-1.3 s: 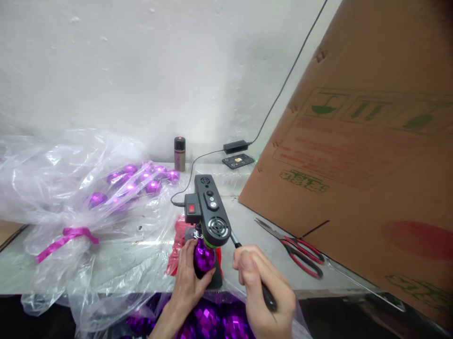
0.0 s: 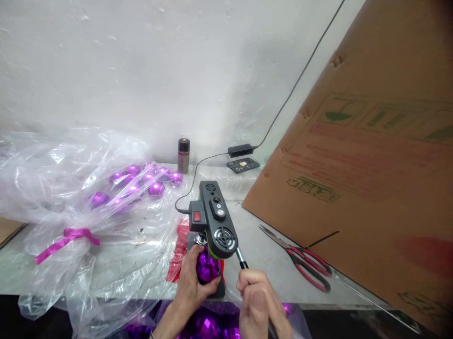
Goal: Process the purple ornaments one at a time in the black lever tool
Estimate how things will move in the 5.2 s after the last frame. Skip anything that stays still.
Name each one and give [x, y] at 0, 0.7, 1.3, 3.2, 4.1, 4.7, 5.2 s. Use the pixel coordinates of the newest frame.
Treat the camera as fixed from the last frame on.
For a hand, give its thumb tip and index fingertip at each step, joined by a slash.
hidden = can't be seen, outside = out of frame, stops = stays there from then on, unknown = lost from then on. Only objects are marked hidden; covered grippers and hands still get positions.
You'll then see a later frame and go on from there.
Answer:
black lever press tool: [217, 219] [217, 220] [216, 220] [227, 223] [223, 222] [215, 220] [218, 220]
purple faceted ornament: hidden hidden hidden hidden [160, 255] [171, 261] [184, 267]
left hand: [210, 274]/[201, 248] [210, 273]/[201, 248] [210, 272]/[200, 247] [173, 192]/[165, 180] [151, 244]/[161, 245] [173, 263]/[164, 241] [182, 264]/[178, 247]

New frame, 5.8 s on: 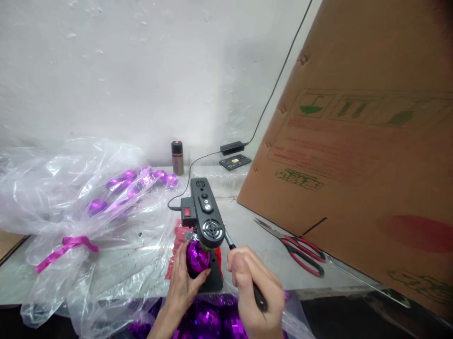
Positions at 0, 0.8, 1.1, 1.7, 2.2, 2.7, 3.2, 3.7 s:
purple faceted ornament: [198, 256] [205, 262] [205, 263] [206, 262] [207, 262] [206, 262] [206, 263] [196, 285]
left hand: [203, 266]/[189, 242] [210, 269]/[195, 245] [208, 268]/[194, 245] [210, 268]/[195, 245] [210, 269]/[196, 245] [209, 268]/[196, 245] [210, 269]/[195, 246] [202, 294]/[186, 263]
right hand: [237, 257]/[234, 285] [238, 264]/[232, 291] [238, 270]/[230, 295] [241, 272]/[233, 297] [242, 271]/[230, 295] [240, 273]/[229, 294] [239, 274]/[229, 300] [231, 260]/[227, 282]

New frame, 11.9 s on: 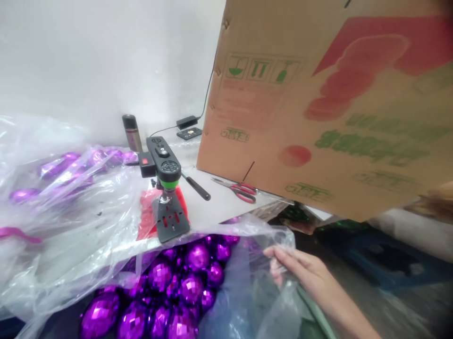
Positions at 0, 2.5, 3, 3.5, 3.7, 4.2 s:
clear plastic bag with pink ribbon: [50, 202] [11, 219] outside outside [3, 194] [4, 195]

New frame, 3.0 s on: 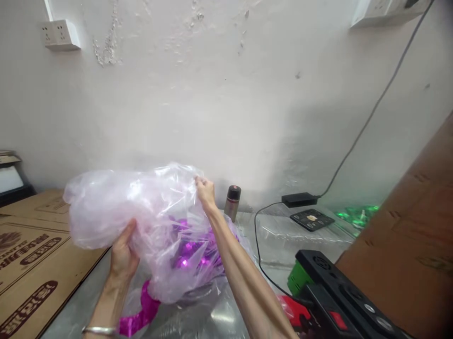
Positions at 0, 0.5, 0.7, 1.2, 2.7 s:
clear plastic bag with pink ribbon: [152, 231] [148, 250] [148, 250] [146, 247] [125, 257]
left hand: [136, 218]/[136, 216] [154, 245]/[129, 231] [170, 276]/[177, 251] [181, 263]/[189, 264] [174, 250]/[172, 245]
right hand: [189, 177]/[192, 178] [179, 278]/[168, 286] [186, 309]/[176, 321] [193, 231]/[197, 228] [200, 222]/[204, 221]

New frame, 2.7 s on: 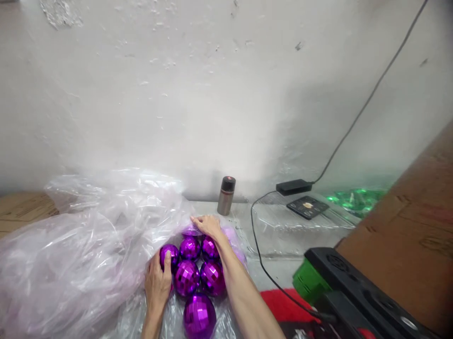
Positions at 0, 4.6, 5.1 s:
black lever press tool: [365, 297] [365, 297] outside
purple faceted ornament: [169, 257] outside outside
clear plastic bag with pink ribbon: [106, 268] [144, 315] [144, 315]
left hand: [164, 254]/[162, 248] outside outside

